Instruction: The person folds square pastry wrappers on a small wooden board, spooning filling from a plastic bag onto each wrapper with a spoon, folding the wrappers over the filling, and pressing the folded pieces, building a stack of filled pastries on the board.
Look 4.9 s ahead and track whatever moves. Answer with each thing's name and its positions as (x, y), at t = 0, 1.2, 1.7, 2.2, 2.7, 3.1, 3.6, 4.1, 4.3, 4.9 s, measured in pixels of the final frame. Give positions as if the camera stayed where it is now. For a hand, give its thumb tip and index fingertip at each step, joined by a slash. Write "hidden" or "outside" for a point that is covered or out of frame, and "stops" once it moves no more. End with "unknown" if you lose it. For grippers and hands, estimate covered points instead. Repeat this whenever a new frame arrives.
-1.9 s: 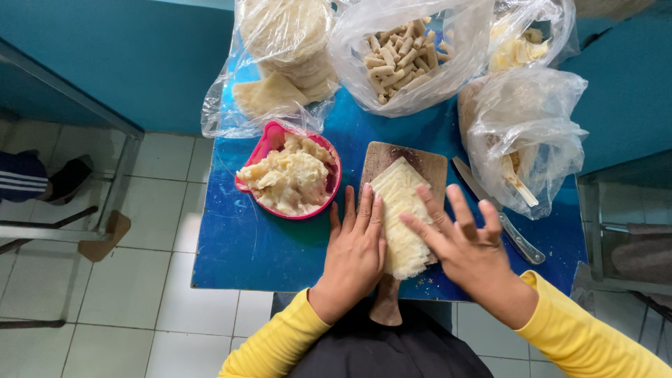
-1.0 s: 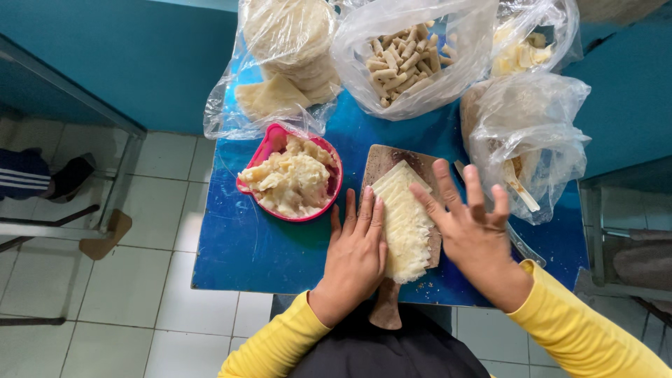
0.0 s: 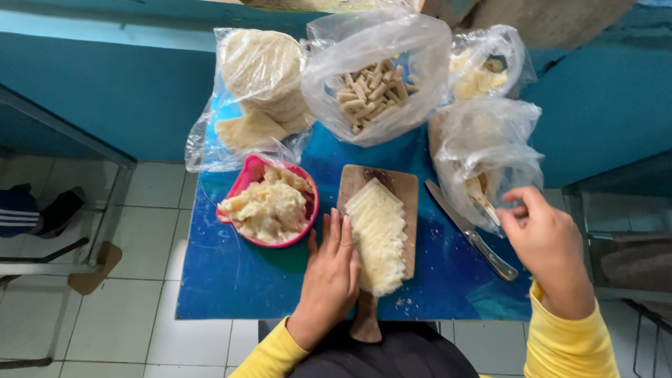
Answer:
small white plastic spoon: (486, 206) (481, 178) (517, 203) (419, 249) (409, 253) (428, 245) (486, 208) stops
thin pale pastry wrapper: (382, 273) (382, 273) (382, 273) (382, 273) (382, 273) (385, 242) (391, 241) (389, 247) (393, 247) (386, 246)
left hand: (356, 258)/(346, 217) (378, 328)/(370, 242) (380, 304)/(365, 236) (368, 253)/(360, 245) (370, 255)/(363, 252) (376, 254)/(371, 246) (380, 254)/(378, 234) (375, 259)/(381, 237) stops
right hand: (495, 210)/(507, 199) (492, 175)/(483, 172) (553, 206)/(541, 204) (437, 253)/(430, 246) (421, 265)/(418, 256) (448, 258)/(445, 252) (489, 216)/(496, 199) (402, 264)/(410, 261) (407, 262)/(414, 258) (405, 263)/(412, 250)

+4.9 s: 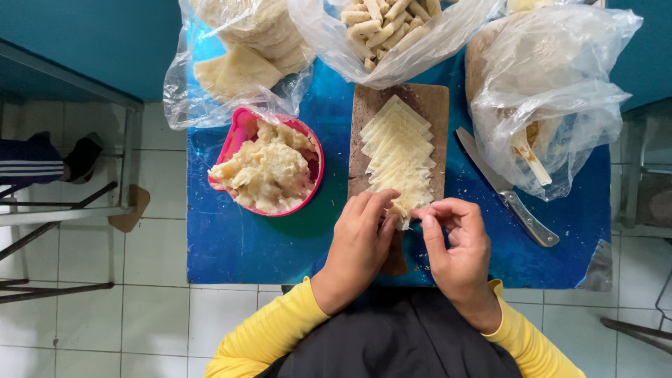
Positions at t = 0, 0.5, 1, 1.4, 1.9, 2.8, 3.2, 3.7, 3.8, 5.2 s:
thin pale pastry wrapper: (403, 214) (404, 217) (403, 210) (402, 208) (403, 206) (403, 201) (401, 200) (403, 192) (401, 194) hidden
left hand: (393, 218)/(397, 192) (390, 227)/(400, 212) (392, 217)/(396, 206) (392, 205)/(389, 198) (389, 221)/(396, 211) (384, 218)/(396, 203) (385, 217)/(395, 202) (384, 211)/(394, 195) (383, 211)/(393, 194) (382, 152)/(386, 140)
right hand: (426, 219)/(435, 205) (417, 232)/(415, 211) (410, 210)/(414, 207) (408, 208)/(419, 210) (411, 220)/(408, 205) (415, 206)/(411, 197) (411, 206)/(406, 196) (411, 193)/(409, 186) (409, 196)/(407, 188) (504, 174)/(492, 162)

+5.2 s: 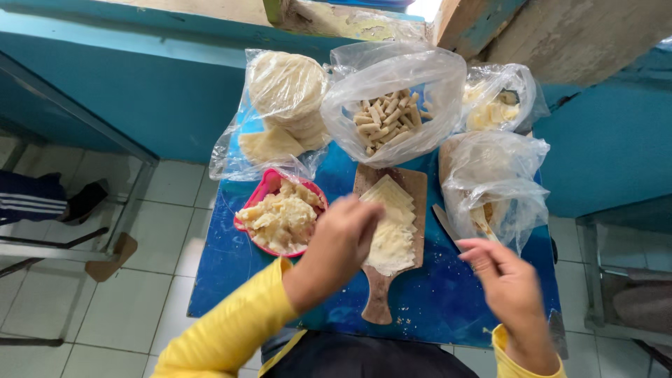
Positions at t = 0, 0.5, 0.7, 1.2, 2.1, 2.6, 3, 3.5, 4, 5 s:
small white plastic spoon: (487, 230) (497, 227) (495, 206) (497, 203) (510, 210) (517, 214) (519, 219) (487, 253) (409, 266) (498, 237)
left hand: (376, 220)/(380, 211) (365, 247)/(363, 233) (367, 257)/(361, 247) (373, 264)/(363, 251) (376, 261)/(365, 253) (375, 263)/(365, 255) (376, 265)/(370, 258) (373, 267)/(372, 249) (377, 261)/(379, 237) (389, 262)/(386, 230)
right hand: (471, 251)/(462, 241) (495, 237)/(503, 225) (491, 211)/(495, 199) (508, 221)/(505, 213) (508, 211)/(495, 194) (529, 217)/(525, 212) (541, 219)/(533, 215) (523, 258)/(514, 252) (425, 282)/(419, 274) (481, 253)/(496, 240)

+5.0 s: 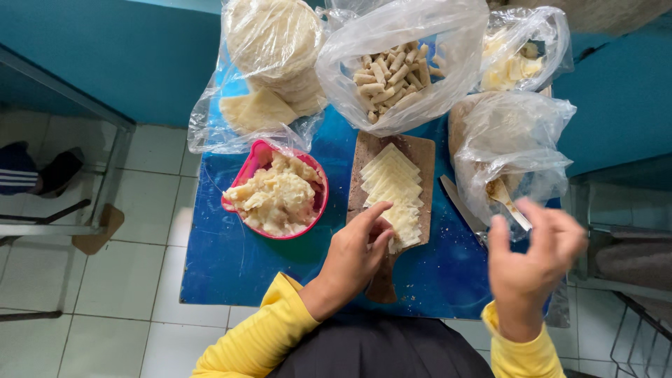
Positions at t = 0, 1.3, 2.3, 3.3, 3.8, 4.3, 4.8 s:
left hand: (391, 234)/(388, 201) (385, 243)/(395, 227) (385, 239)/(387, 235) (378, 239)/(385, 231) (381, 238)/(385, 233) (382, 231)/(388, 226) (380, 236)/(386, 228)
right hand: (490, 223)/(507, 210) (404, 240)/(421, 224) (400, 239)/(402, 234) (406, 243)/(401, 230) (403, 248)/(400, 229) (403, 233)/(404, 228) (404, 236)/(400, 227)

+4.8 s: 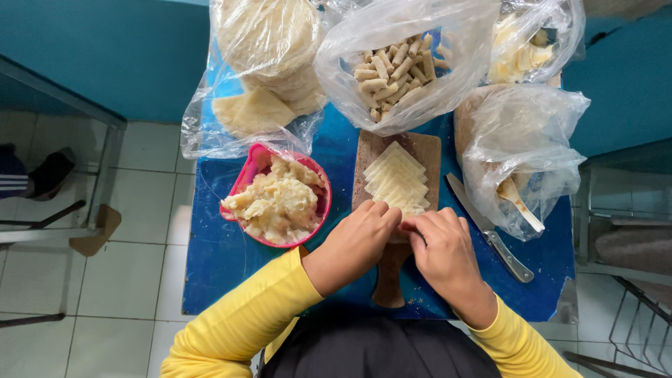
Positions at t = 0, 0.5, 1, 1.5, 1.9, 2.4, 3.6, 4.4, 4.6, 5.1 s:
small white plastic spoon: (522, 208) (522, 208) (522, 208) (522, 208) (522, 208) hidden (525, 188) (469, 223) (435, 224) (423, 240)
thin pale pastry wrapper: (401, 226) (394, 227) (393, 220) (395, 210) (404, 192) hidden hidden hidden hidden hidden
left hand: (384, 235)/(390, 226) (386, 234)/(389, 224) (379, 228)/(385, 221) (386, 222)/(389, 205) (387, 222)/(388, 202) (386, 220)/(384, 206) (379, 213)/(374, 215) (378, 225)/(369, 219) (380, 225)/(375, 218) (378, 225)/(379, 210)
right hand: (409, 234)/(405, 225) (405, 233)/(401, 222) (405, 226)/(400, 216) (408, 224)/(402, 208) (406, 200)/(407, 189) (467, 143)/(515, 82) (545, 182)/(533, 183) (504, 221)/(487, 219) (459, 224)/(445, 220) (426, 256)/(421, 245)

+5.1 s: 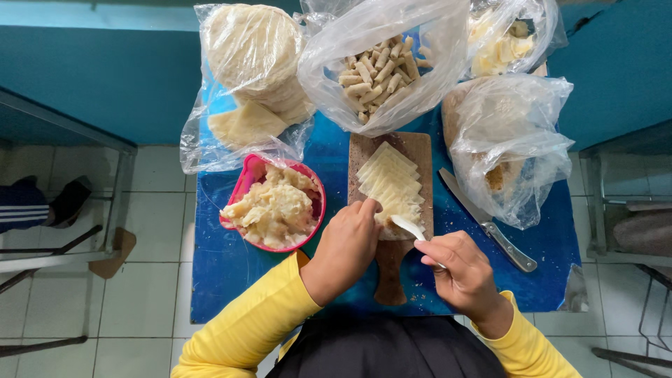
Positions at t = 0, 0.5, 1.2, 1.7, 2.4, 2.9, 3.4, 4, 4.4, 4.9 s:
small white plastic spoon: (421, 237) (489, 228) (522, 192) stops
left hand: (377, 226)/(377, 211) (380, 224)/(375, 223) (385, 228)/(396, 214) (392, 232)/(400, 218) (392, 237)/(393, 223) (390, 218)/(388, 218) (388, 218)/(388, 211) (384, 221)/(384, 215) (384, 226)/(390, 221) (387, 214)/(389, 211)
right hand: (427, 253)/(419, 241) (513, 245)/(507, 246) (421, 231)/(428, 226) (417, 226)/(422, 221) (405, 223)/(408, 217) (401, 221)/(405, 218) (403, 217)/(410, 215) (401, 220)/(395, 209) (403, 219)/(401, 214) (403, 216)/(406, 213)

